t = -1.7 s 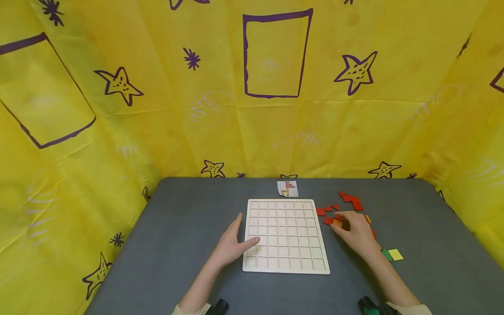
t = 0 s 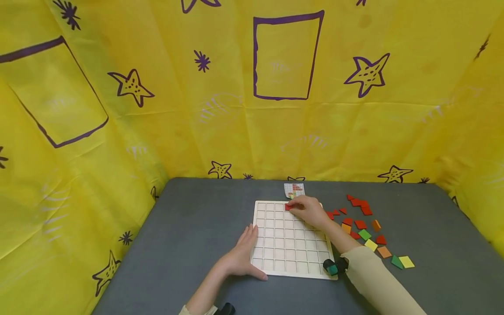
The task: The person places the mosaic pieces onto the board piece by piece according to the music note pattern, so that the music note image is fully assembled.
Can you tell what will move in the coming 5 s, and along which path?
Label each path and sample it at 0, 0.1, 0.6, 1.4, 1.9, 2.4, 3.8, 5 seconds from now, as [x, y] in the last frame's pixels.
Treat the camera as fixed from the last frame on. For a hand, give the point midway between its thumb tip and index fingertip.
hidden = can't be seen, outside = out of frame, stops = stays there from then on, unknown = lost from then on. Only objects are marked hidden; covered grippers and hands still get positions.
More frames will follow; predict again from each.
red triangle tile: [336, 213] [336, 213] [336, 213] [336, 213] [336, 212] [335, 211] [298, 206] [296, 208]
right hand: [286, 210] [286, 210] [285, 210] [336, 211] [335, 214] [334, 213] [294, 209] [302, 208]

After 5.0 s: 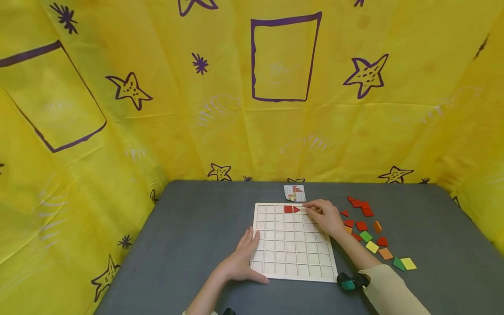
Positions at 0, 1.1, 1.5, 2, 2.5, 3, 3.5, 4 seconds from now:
red square tile: hidden [331, 218] [321, 214] [293, 215] [288, 216] stops
right hand: [303, 210] [329, 219] [320, 216] [292, 219] [287, 221] [288, 222] [307, 221] [348, 222]

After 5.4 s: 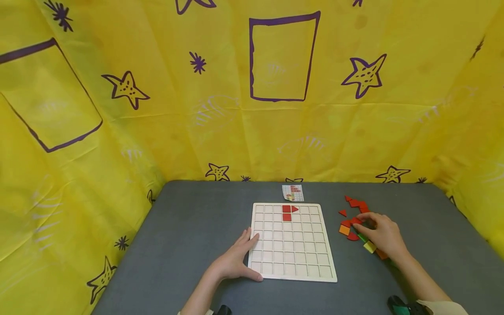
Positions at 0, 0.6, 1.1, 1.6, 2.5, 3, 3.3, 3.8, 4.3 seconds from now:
red square tile: [356, 222] [307, 216] [296, 217] stops
red triangle tile: [343, 213] [343, 213] [343, 213] [343, 213] [342, 212] [340, 212] [329, 213] [308, 217] [306, 218]
right hand: [353, 224] [306, 220] [294, 220] [299, 221] [344, 214] [340, 214] [326, 216] [306, 220] [304, 219]

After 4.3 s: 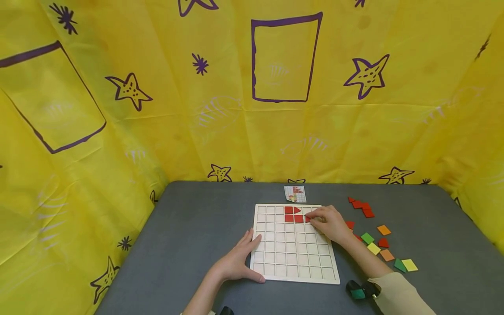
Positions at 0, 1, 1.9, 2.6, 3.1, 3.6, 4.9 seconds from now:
red square tile: [369, 214] hidden [367, 213] [336, 216] [304, 224] [290, 227] [290, 227]
right hand: [306, 221] [351, 215] [368, 217] [336, 217] [304, 228] [290, 232] [352, 213]

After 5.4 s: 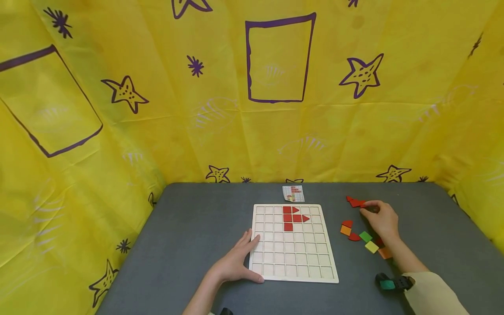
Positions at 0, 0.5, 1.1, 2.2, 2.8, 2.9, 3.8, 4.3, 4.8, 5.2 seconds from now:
red square tile: [362, 204] [362, 203] [359, 204] [306, 226] [298, 227] stops
right hand: [363, 210] [365, 207] [361, 207] [306, 231] [298, 232] [298, 232] [339, 214] [354, 207] [355, 206] [348, 208]

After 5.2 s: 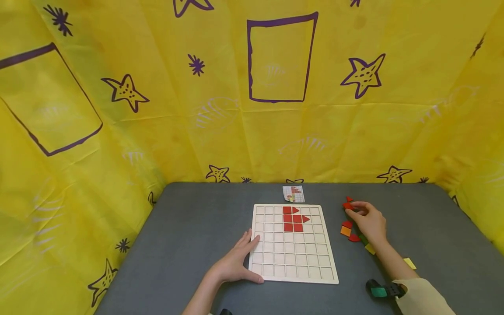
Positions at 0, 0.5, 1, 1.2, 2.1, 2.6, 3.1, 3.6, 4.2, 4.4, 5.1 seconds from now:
red square tile: [348, 207] [317, 224] [310, 228] stops
red triangle tile: [349, 199] [349, 199] [349, 199] [349, 199] [349, 199] [349, 199] [346, 200] [340, 202] [318, 226] stops
right hand: [349, 208] [317, 226] [309, 231] [309, 231] [344, 206] [350, 202] [347, 202] [338, 205] [316, 230] stops

